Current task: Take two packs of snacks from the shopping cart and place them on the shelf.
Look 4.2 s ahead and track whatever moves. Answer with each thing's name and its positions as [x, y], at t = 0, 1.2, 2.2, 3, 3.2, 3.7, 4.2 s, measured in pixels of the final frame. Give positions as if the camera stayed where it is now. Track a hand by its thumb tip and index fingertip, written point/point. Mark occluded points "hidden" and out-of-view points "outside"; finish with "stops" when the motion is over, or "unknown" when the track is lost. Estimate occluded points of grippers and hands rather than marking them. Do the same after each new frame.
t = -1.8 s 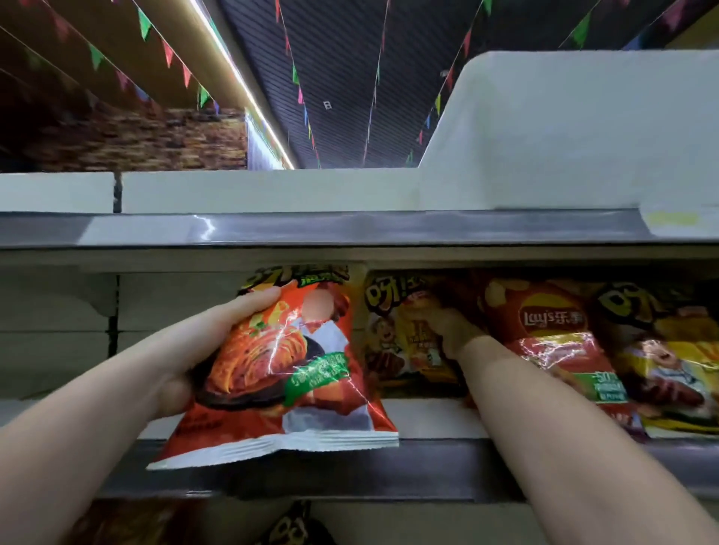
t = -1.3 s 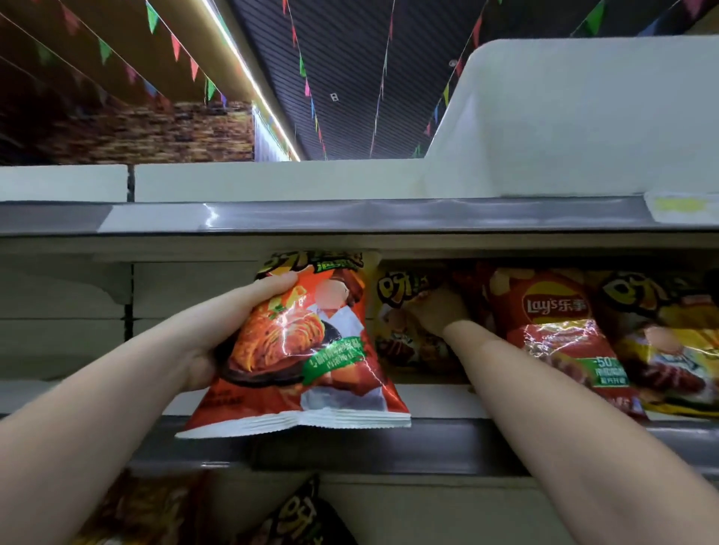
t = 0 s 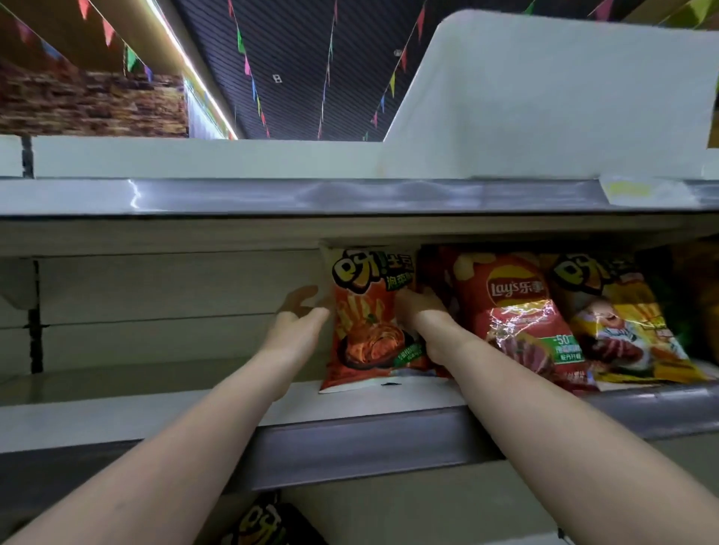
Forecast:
left hand: [326, 299]/[318, 283] [265, 307]/[258, 297] unknown
right hand: [398, 295]/[408, 287] [337, 321]/[326, 292] unknown

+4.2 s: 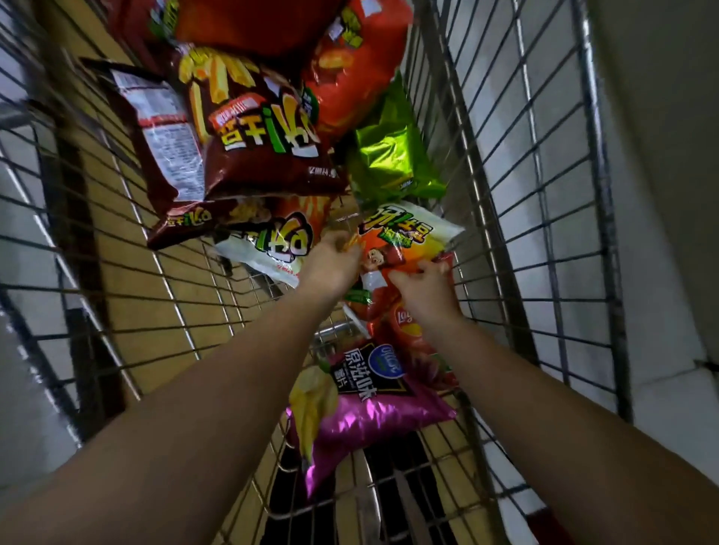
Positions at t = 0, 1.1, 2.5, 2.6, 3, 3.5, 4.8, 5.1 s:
orange kimchi potato snack bag: [388, 256] [343, 320] [344, 295] [344, 302] [305, 237] hidden hidden hidden
red Lay's chip bag: [416, 331] [421, 321] [435, 266] [446, 255] [492, 162] hidden hidden hidden
left hand: [356, 239]/[346, 233] [358, 293]/[339, 296] [351, 258]/[325, 255] [359, 263]/[325, 254] [294, 122]/[184, 115] unknown
right hand: [387, 272]/[398, 267] [401, 289]/[407, 282] [414, 278]/[442, 240] [423, 279]/[451, 241] [439, 183]/[493, 120] unknown

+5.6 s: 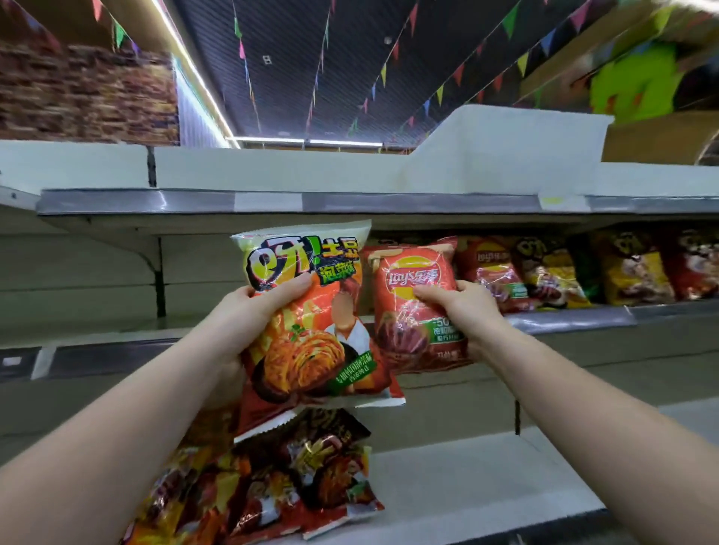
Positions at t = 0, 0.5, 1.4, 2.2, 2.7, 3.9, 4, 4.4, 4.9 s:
orange kimchi potato snack bag: [311, 328] [335, 296] [373, 294] [332, 287] [336, 275] [336, 270] [336, 270] [336, 270] hidden
red Lay's chip bag: [418, 306] [425, 279] [429, 276] [429, 276] [429, 276] [429, 276] [429, 276] [429, 276] hidden
left hand: [318, 280]/[306, 292] [343, 262]/[336, 274] [389, 258]/[370, 273] [322, 265]/[310, 271] [325, 271]/[324, 272] [322, 267]/[304, 253] [316, 276]/[295, 260] [241, 340]/[212, 324] outside
right hand: [407, 289]/[421, 292] [422, 259]/[435, 261] [416, 258]/[411, 253] [344, 256]/[354, 266] [339, 256]/[343, 263] [336, 268]/[339, 257] [334, 276]/[336, 260] [259, 336]/[255, 312] outside

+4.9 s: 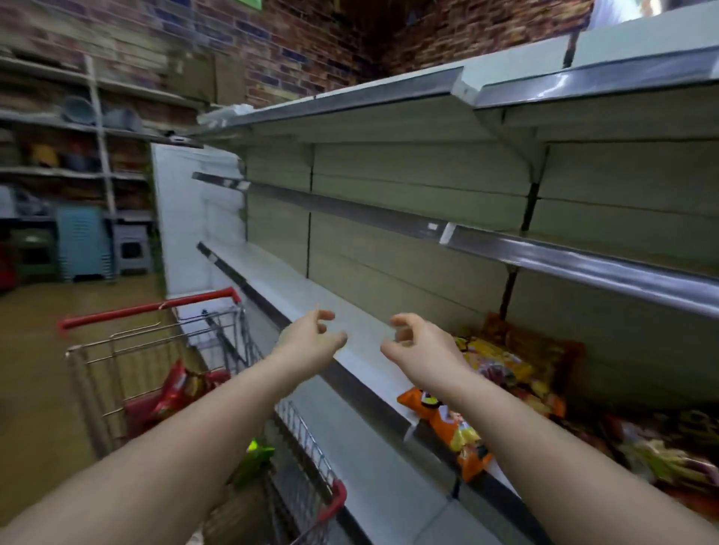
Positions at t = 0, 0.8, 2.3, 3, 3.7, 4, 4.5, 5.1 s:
dark brown potato stick bag: hidden [185, 406] [188, 455] [214, 447] [200, 420] [178, 428] [142, 398] [169, 414]
red Copico tomato chip bag: [182, 390] [182, 390] [182, 390] [182, 390] [182, 390] [182, 390] [195, 412] [211, 440]
left hand: [346, 328]/[332, 310] [186, 421]/[179, 421] [194, 438]/[159, 448] [214, 459]/[221, 416] [214, 421]/[189, 421] [198, 415]/[164, 437] [163, 390]/[128, 403] [183, 412]/[149, 410]
right hand: [382, 337]/[385, 312] [235, 412]/[243, 405] [211, 437]/[215, 436] [232, 439]/[233, 406] [225, 430]/[224, 436] [219, 439]/[221, 440] [166, 389]/[166, 383] [216, 446]/[218, 454]

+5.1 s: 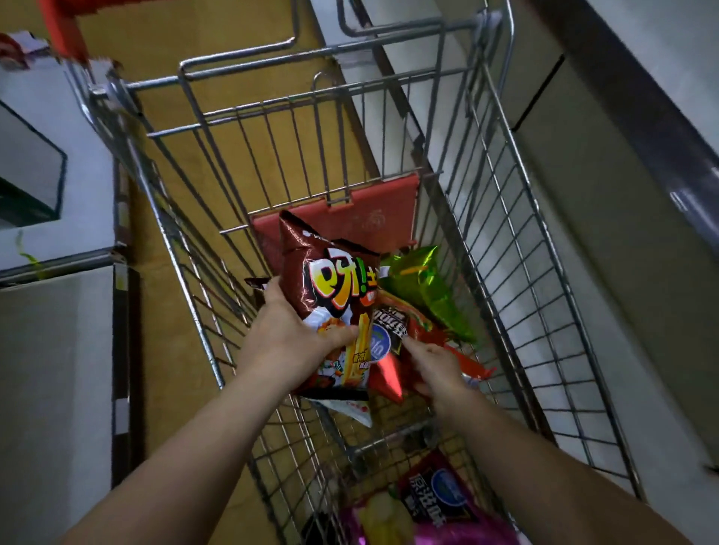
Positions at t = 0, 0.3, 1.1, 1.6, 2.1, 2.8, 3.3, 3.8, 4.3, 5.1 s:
dark brown potato stick bag: [329, 309] [341, 319] [321, 340] [316, 331] [334, 349] [325, 281] hidden hidden hidden hidden
red Copico tomato chip bag: [395, 343] [406, 339] [385, 369] [412, 322] [411, 376] [447, 345] hidden hidden hidden hidden
left hand: [359, 322]/[290, 274] [374, 333]/[309, 284] [355, 350]/[282, 310] [352, 353]/[269, 306] [368, 369]/[297, 334] [367, 311]/[272, 249] unknown
right hand: [399, 339]/[399, 348] [412, 333]/[403, 360] [391, 372]/[357, 322] [383, 320]/[416, 286] [393, 368]/[411, 351] [436, 299]/[464, 295] unknown

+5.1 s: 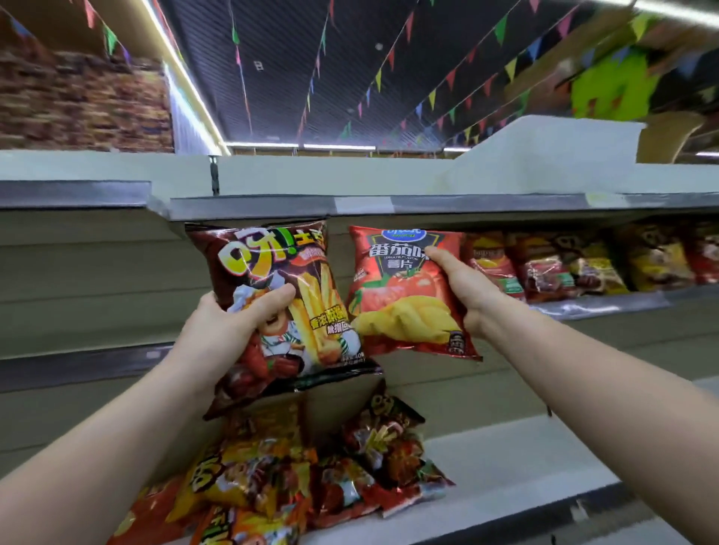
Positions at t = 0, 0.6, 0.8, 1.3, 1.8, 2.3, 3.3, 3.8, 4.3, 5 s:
dark brown potato stick bag: [286, 315] [413, 270] [416, 268] [416, 268] [424, 274] [429, 272] [408, 278] hidden hidden hidden
red Copico tomato chip bag: [410, 292] [415, 274] [410, 277] [439, 281] hidden hidden hidden hidden hidden hidden
left hand: [300, 297]/[284, 288] [409, 262]/[396, 269] [414, 262]/[395, 267] [418, 259]/[405, 267] [432, 276]/[416, 275] [431, 261]/[373, 262] [219, 344]/[212, 343] outside unknown
right hand: [416, 252]/[412, 272] [410, 242]/[407, 261] [405, 245]/[401, 258] [419, 239]/[416, 250] [439, 256]/[441, 245] [447, 255]/[449, 237] [275, 365]/[254, 346] outside outside outside

